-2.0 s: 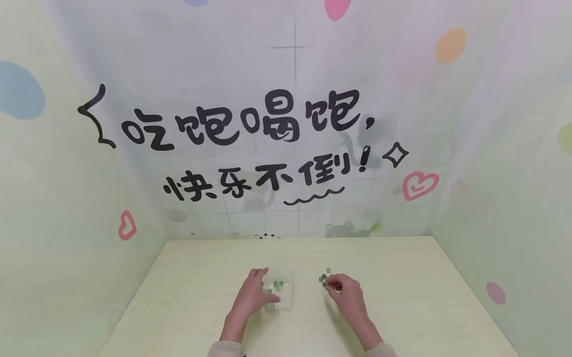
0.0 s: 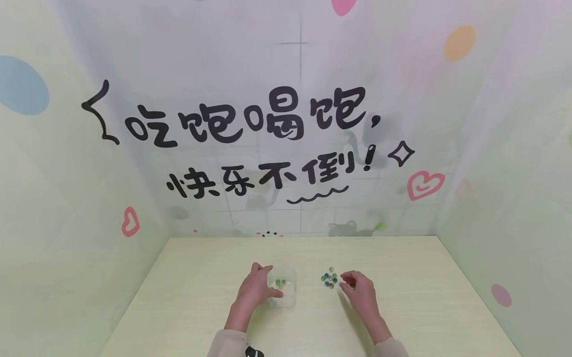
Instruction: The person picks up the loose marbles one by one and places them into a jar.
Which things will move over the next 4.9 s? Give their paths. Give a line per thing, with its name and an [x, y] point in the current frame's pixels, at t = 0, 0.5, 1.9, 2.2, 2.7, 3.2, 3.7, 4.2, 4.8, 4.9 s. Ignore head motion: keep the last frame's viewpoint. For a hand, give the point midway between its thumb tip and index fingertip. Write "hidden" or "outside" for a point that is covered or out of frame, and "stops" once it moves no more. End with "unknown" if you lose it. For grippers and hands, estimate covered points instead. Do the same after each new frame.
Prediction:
right hand: [333, 280] [330, 281] [324, 285] [324, 285] [323, 287] [323, 287] [322, 285] [320, 284] [316, 282] [316, 281]

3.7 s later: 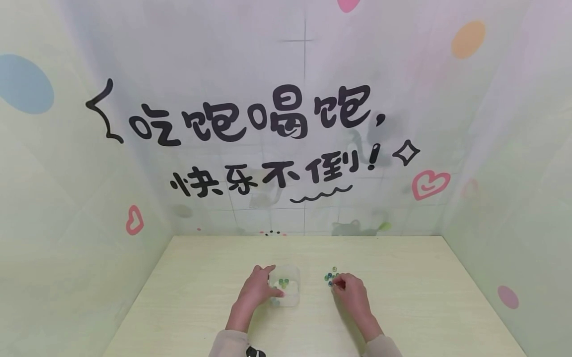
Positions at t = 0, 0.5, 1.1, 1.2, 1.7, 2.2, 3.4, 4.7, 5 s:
green glass marble: [333, 285] [330, 284] [327, 282] [326, 282] [322, 282] [314, 283] [299, 285] hidden hidden
right hand: [326, 285] [323, 284] [320, 281] [319, 281] [314, 282] [307, 282] [291, 285] [301, 283] [306, 282]

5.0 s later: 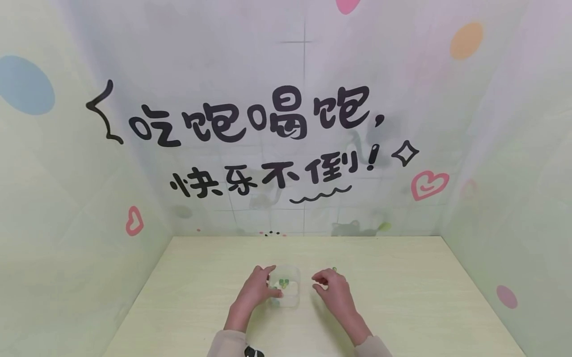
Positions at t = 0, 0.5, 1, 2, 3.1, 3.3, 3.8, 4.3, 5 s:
right hand: [306, 282] [314, 282] [320, 281] [330, 279] stops

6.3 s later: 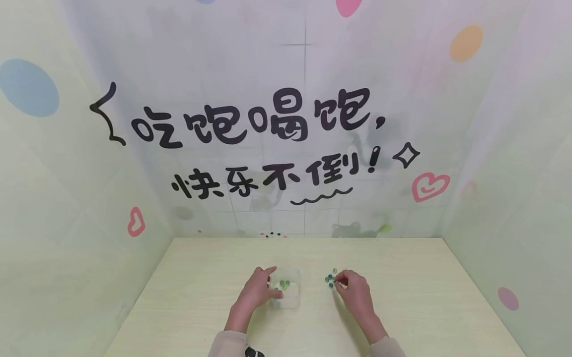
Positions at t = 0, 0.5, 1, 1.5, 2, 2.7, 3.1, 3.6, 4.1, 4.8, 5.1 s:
dark teal glass marble: [335, 281] [331, 282] [325, 284] [319, 283] [308, 284] [300, 286] [298, 287] [296, 287] [294, 283] [290, 285] [290, 285]
right hand: [327, 281] [323, 283] [317, 284] [310, 282] [300, 283] [292, 285] [290, 286] [288, 285] [287, 283] [290, 282] [293, 282]

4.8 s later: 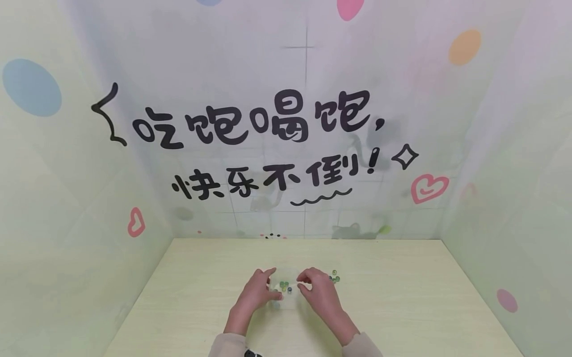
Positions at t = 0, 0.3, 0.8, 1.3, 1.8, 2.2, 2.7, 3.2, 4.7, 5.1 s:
right hand: [290, 283] [294, 282] [301, 280] [309, 278] [318, 277] [324, 277] [325, 283] [323, 285] stops

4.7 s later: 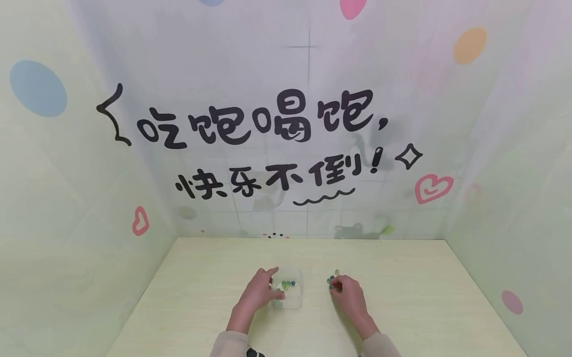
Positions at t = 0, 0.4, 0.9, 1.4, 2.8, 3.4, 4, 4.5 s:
blue glass marble: [332, 286] [331, 284] [329, 283] [327, 280] [311, 273] [305, 273] [300, 272] [297, 272]
right hand: [323, 287] [323, 285] [321, 284] [319, 280] [302, 274] [296, 272] [291, 271] [288, 271]

